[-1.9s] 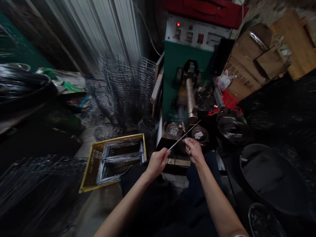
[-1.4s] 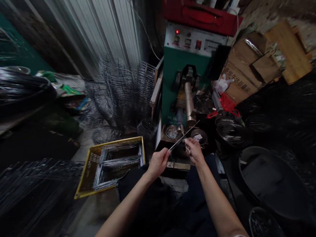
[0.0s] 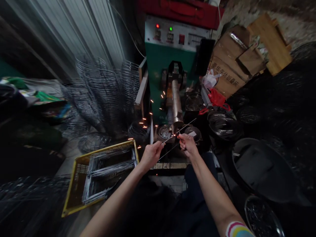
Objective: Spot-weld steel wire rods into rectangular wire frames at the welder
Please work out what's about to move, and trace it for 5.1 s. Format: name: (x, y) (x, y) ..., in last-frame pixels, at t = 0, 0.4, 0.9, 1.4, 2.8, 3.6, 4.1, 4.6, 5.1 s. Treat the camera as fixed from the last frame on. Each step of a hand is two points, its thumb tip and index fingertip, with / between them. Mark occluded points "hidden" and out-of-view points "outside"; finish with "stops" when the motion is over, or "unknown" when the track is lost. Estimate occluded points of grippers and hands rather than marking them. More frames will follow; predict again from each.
rectangular wire frame: (177, 136) (178, 141) (93, 164) (106, 176) stops
rectangular wire frame: hidden hidden hidden hidden hidden (158, 207) (177, 196) (190, 191) (188, 214)
left hand: (164, 145)/(162, 151) (161, 154)/(158, 160) (64, 194)/(73, 189) unknown
right hand: (180, 134)/(180, 138) (179, 169)/(180, 173) (178, 190)/(176, 188) (177, 190)/(177, 186) (183, 202)/(182, 198) (201, 181)/(198, 176) (241, 168)/(245, 171) (241, 167)/(243, 167) (252, 173)/(249, 169)

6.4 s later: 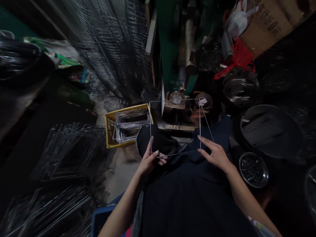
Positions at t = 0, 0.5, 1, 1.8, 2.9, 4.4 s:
rectangular wire frame: (178, 127) (183, 129) (185, 133) (190, 143) (185, 146) (188, 142)
straight steel wire rod: (200, 125) (198, 126) (210, 125) (224, 106) (176, 135) (179, 133)
left hand: (159, 151)/(152, 139) (164, 152)/(155, 139) (169, 152)/(163, 137) (158, 142)/(160, 132) (156, 161)/(155, 149) (160, 158)/(157, 145)
right hand: (200, 150)/(199, 136) (197, 154)/(196, 140) (204, 153)/(205, 141) (217, 130)/(218, 119) (186, 167)/(179, 153) (182, 165)/(178, 149)

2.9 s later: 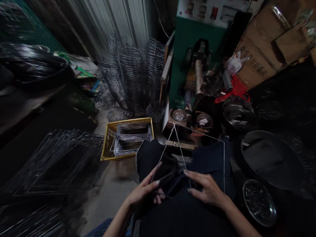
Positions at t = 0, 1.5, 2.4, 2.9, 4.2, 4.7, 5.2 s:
rectangular wire frame: (190, 166) (194, 162) (194, 156) (196, 155) (192, 148) (190, 151) (182, 157)
straight steel wire rod: (182, 153) (185, 151) (187, 151) (192, 148) (217, 152) (212, 152) (195, 140)
left hand: (159, 181)/(158, 166) (164, 177)/(161, 162) (168, 177)/(161, 160) (169, 174)/(163, 158) (192, 176)/(183, 163) (177, 176)/(171, 165) (165, 185)/(162, 172)
right hand: (191, 191)/(185, 173) (187, 187)/(185, 168) (186, 188)/(184, 168) (192, 186)/(190, 167) (218, 168)/(216, 157) (209, 172)/(210, 158) (194, 164)/(192, 152)

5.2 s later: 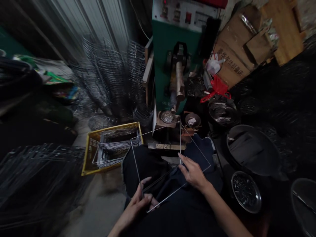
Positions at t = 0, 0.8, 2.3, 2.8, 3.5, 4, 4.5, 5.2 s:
rectangular wire frame: (169, 160) (165, 156) (167, 155) (168, 156) (170, 155) (171, 149) (174, 147) (179, 151)
straight steel wire rod: (180, 142) (168, 146) (166, 147) (170, 148) (176, 146) (171, 146) stops
left hand: (152, 193)/(150, 178) (149, 192)/(146, 175) (150, 191)/(148, 174) (151, 191)/(149, 172) (149, 188)/(148, 169) (147, 180)/(147, 160) (149, 176)/(149, 158) (156, 180)/(155, 159)
right hand: (181, 166)/(178, 153) (179, 182)/(173, 167) (177, 183)/(171, 168) (178, 180)/(173, 166) (183, 179)/(178, 165) (179, 183)/(173, 168) (181, 180)/(174, 166) (181, 189)/(174, 172)

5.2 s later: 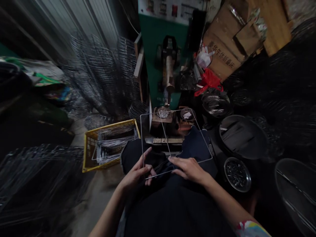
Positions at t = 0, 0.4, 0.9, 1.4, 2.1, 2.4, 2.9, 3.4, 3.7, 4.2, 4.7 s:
rectangular wire frame: (172, 140) (173, 142) (175, 141) (177, 137) (175, 134) (174, 134) (174, 133) (175, 133) (175, 134) (174, 131) (167, 102)
straight steel wire rod: (165, 136) (171, 138) (174, 137) (175, 134) (174, 131) (173, 131) (174, 130) (175, 131) (175, 132) (173, 128) (167, 101)
left hand: (151, 166)/(150, 149) (151, 167)/(148, 150) (154, 165)/(149, 148) (153, 162)/(151, 145) (151, 160)/(149, 143) (151, 159)/(149, 142) (151, 161)/(149, 143) (151, 165)/(147, 145) (150, 164)/(146, 146) (151, 163)/(145, 146) (148, 123)/(144, 113)
right hand: (174, 172)/(167, 158) (178, 173)/(172, 159) (180, 172)/(175, 158) (182, 169)/(176, 155) (181, 165)/(175, 153) (181, 165)/(174, 152) (180, 164)/(174, 151) (183, 163)/(176, 150) (182, 163)/(175, 150) (182, 163)/(175, 151) (175, 124)/(174, 112)

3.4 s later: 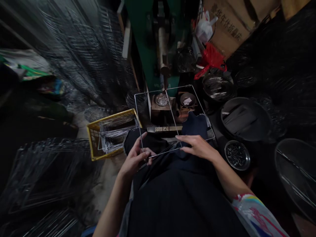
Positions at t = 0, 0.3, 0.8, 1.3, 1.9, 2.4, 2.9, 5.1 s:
rectangular wire frame: (173, 120) (173, 121) (172, 118) (163, 87) (157, 72) (155, 71) (157, 73) hidden
straight steel wire rod: (173, 118) (173, 119) (171, 115) (163, 86) (156, 71) (155, 70) (156, 73) hidden
left hand: (150, 153)/(145, 134) (150, 152)/(144, 134) (150, 151)/(144, 135) (144, 111)/(139, 101) (139, 93)/(134, 84) (139, 93)/(133, 85) (139, 95)/(133, 86) unknown
right hand: (182, 149)/(175, 137) (182, 149)/(174, 137) (182, 149)/(174, 138) (173, 111)/(171, 97) (170, 89)/(170, 81) (169, 89)/(169, 81) (185, 78)/(186, 84) (233, 153)/(233, 153)

